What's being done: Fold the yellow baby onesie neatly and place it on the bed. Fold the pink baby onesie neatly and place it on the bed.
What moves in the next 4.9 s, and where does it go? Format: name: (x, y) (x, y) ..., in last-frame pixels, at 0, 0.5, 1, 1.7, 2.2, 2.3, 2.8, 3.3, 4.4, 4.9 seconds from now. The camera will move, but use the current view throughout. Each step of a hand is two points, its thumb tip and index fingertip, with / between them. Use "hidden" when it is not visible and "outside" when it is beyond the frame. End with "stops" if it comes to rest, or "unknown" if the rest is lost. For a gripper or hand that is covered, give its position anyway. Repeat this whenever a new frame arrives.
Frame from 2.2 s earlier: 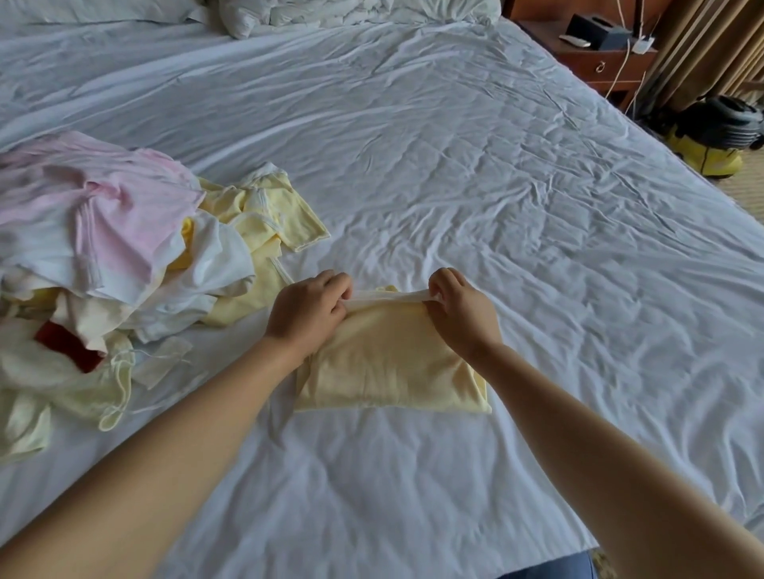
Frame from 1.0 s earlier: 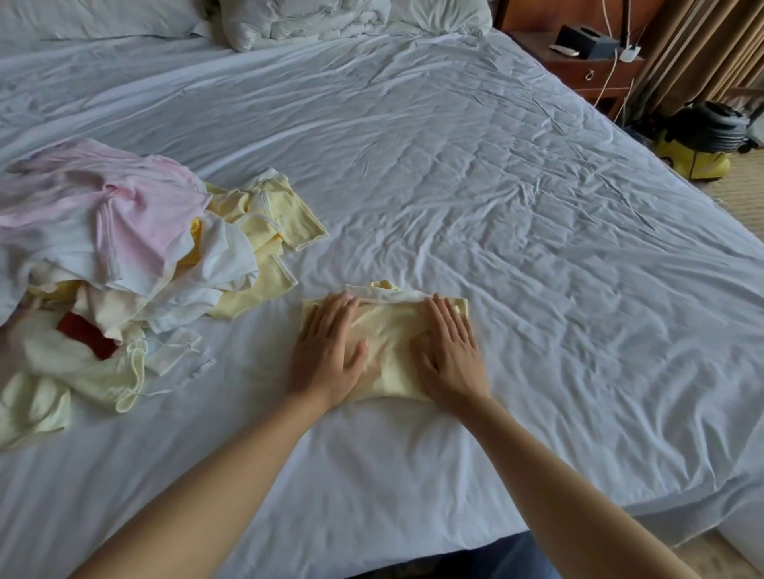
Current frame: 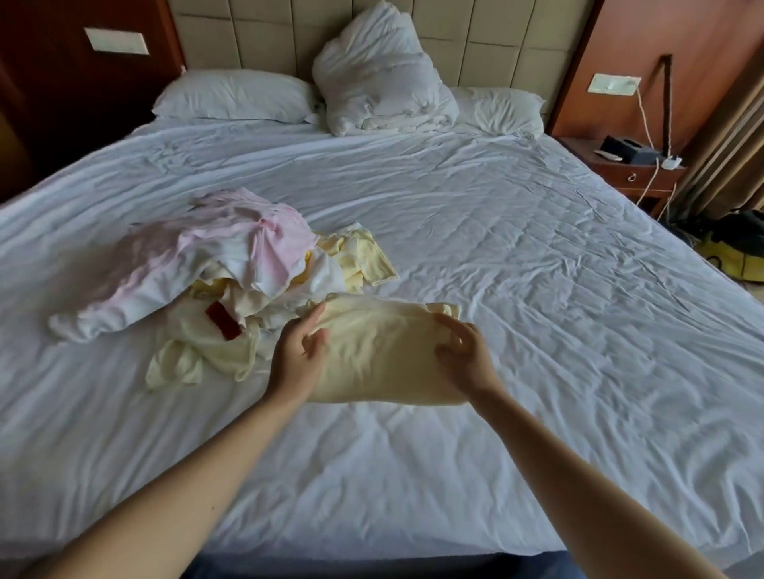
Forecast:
yellow baby onesie: (384, 351) (97, 347) outside outside outside outside outside outside outside hidden
pink baby onesie: (251, 232) (251, 232) (251, 232) (251, 232) (251, 232) (251, 232) (251, 232) (240, 235) (367, 387) (383, 412)
left hand: (322, 333)/(323, 305) outside outside outside outside outside (158, 251)/(159, 238) (187, 228)/(189, 232) (432, 405)/(440, 404) (435, 330)/(440, 316)
right hand: (442, 351)/(432, 316) (180, 328)/(167, 289) outside (23, 275)/(16, 257) (19, 291)/(13, 272) (33, 280)/(23, 264) (227, 229)/(221, 211) (264, 218)/(260, 214) (477, 427)/(462, 429) (490, 365)/(495, 362)

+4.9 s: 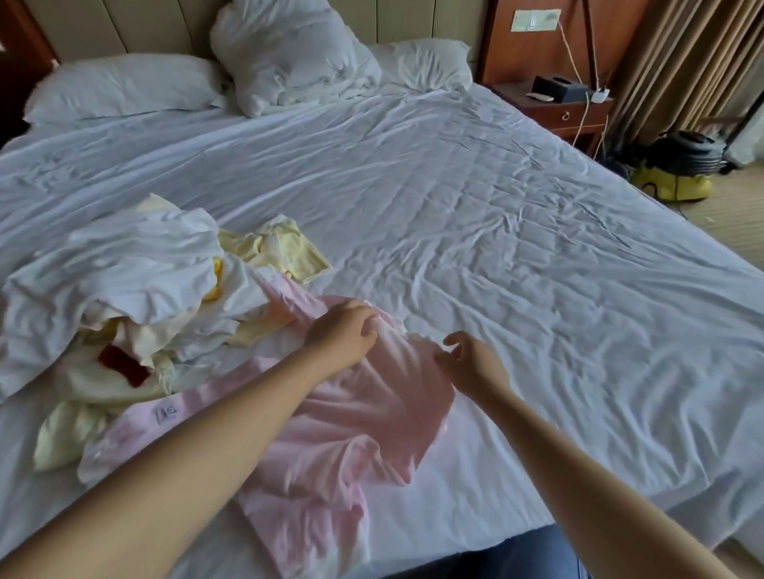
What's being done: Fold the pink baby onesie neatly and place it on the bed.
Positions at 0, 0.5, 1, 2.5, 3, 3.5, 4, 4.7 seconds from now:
pink baby onesie: (340, 418) (343, 428) (338, 386) (409, 182) (412, 93) (400, 271) (400, 326) (396, 329)
left hand: (371, 325)/(377, 308) (368, 319)/(353, 310) (341, 272)/(332, 288) outside outside (350, 323)/(351, 321) (339, 432)/(334, 440) (410, 426)/(411, 418)
right hand: (437, 351)/(443, 345) (437, 359)/(447, 372) (441, 310)/(444, 316) outside outside (469, 328)/(469, 329) (462, 430)/(459, 427) (492, 395)/(480, 394)

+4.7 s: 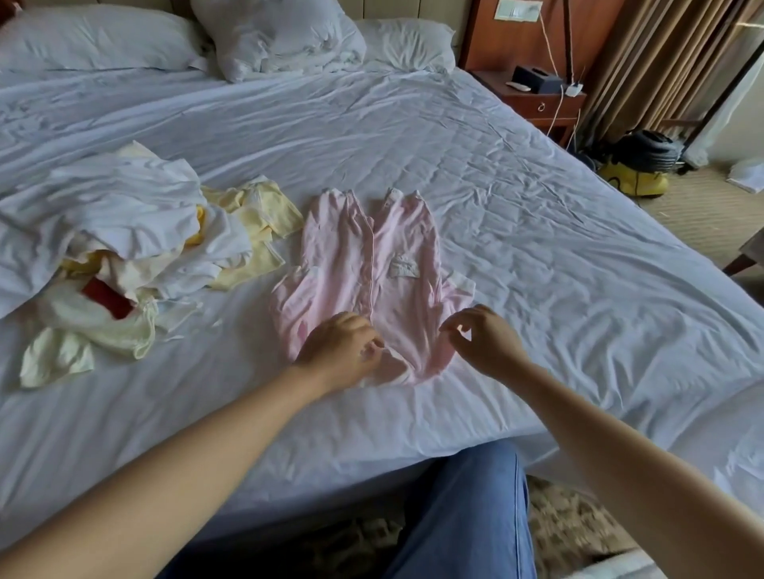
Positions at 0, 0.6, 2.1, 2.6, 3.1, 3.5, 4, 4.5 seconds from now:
left hand: (377, 352)/(378, 349) (425, 345)/(425, 339) (440, 311)/(447, 317) (342, 288)/(351, 309) (369, 347)/(368, 318) (352, 340)/(360, 326) (297, 352)/(295, 334) (294, 352)/(285, 321)
right hand: (449, 331)/(440, 330) (457, 289)/(459, 284) (476, 293)/(478, 285) (355, 296)/(359, 297) (404, 350)/(406, 321) (405, 344)/(398, 322) (327, 297)/(303, 281) (310, 274)/(298, 276)

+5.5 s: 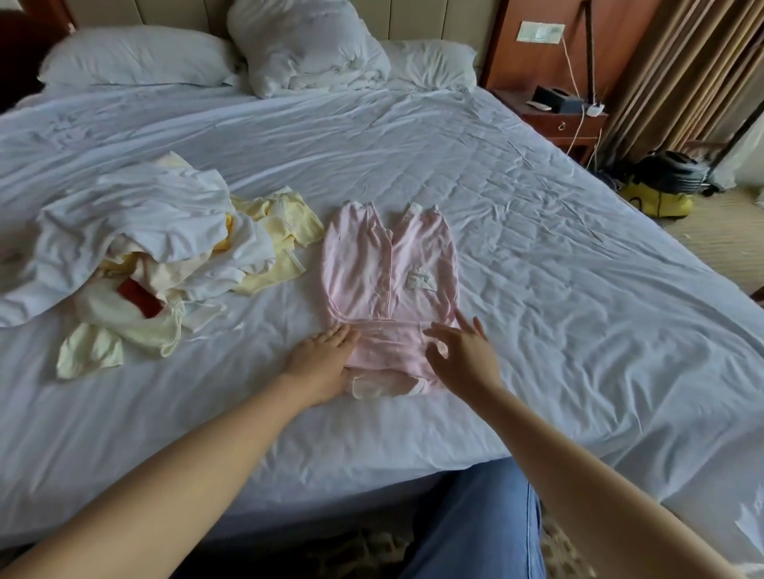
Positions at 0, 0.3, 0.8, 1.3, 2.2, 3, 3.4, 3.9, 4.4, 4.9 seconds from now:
pink baby onesie: (389, 298) (390, 296) (389, 295) (389, 299) (387, 300) (384, 321) (386, 336) (386, 336) (385, 321) (386, 318)
left hand: (357, 359)/(359, 320) (380, 361)/(385, 324) (382, 371)/(383, 334) (351, 371)/(354, 349) (332, 396)/(355, 362) (336, 411)/(335, 412) (346, 408)/(334, 410) (394, 289)/(399, 287) (414, 230)/(404, 221) (412, 223)/(405, 223)
right hand: (431, 344)/(423, 331) (410, 349)/(402, 319) (406, 353)/(404, 324) (415, 377)/(423, 335) (425, 394)/(411, 361) (430, 414)/(426, 402) (435, 406)/(421, 410) (447, 287)/(432, 279) (434, 232)/(432, 220) (446, 226)/(443, 229)

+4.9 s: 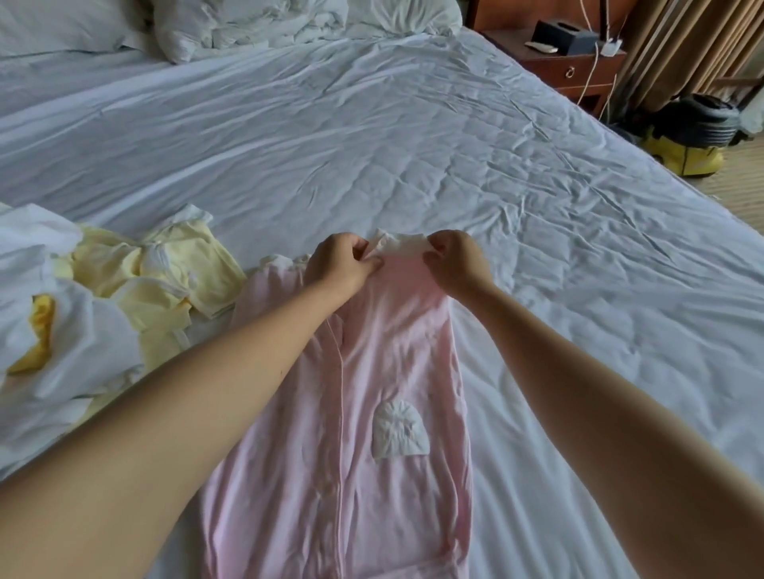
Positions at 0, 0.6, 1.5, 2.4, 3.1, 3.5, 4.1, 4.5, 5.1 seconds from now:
pink baby onesie: (344, 448) (340, 539) (345, 518) (334, 490) (322, 546) (336, 560) (341, 557) (335, 570) outside
left hand: (381, 259)/(371, 257) (378, 384)/(386, 363) (387, 396)/(379, 342) (260, 298)/(256, 277) (220, 331)/(227, 319) (217, 417)/(252, 414) (329, 407)/(314, 345) (280, 508)/(291, 419) outside
right hand: (435, 258)/(430, 263) (450, 382)/(432, 374) (399, 411)/(409, 353) (298, 279)/(309, 274) (297, 328)/(295, 313) (324, 432)/(301, 433) (358, 391)/(365, 338) (377, 468)/(373, 413) outside

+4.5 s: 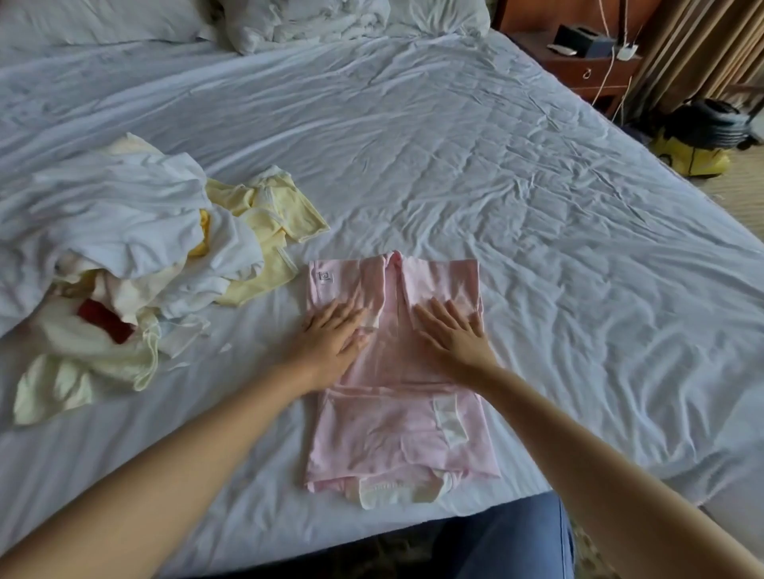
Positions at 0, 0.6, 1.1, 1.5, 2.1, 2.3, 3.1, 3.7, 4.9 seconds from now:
pink baby onesie: (398, 376) (397, 392) (398, 385) (396, 393) (396, 325) (393, 319) (395, 321) (394, 327) (290, 331)
left hand: (366, 336)/(363, 303) (356, 516)/(369, 454) (344, 458)/(335, 447) (338, 414)/(322, 428) (331, 259)/(327, 269) (336, 254)/(329, 264) (386, 304)/(383, 272) (371, 318)/(364, 289) (198, 334)/(198, 298)
right hand: (421, 332)/(418, 302) (442, 489)/(430, 436) (451, 466)/(427, 440) (465, 430)/(479, 442) (448, 271)/(450, 273) (440, 263)/(443, 264) (405, 301)/(410, 271) (422, 315)/(420, 289) (366, 313)/(352, 276)

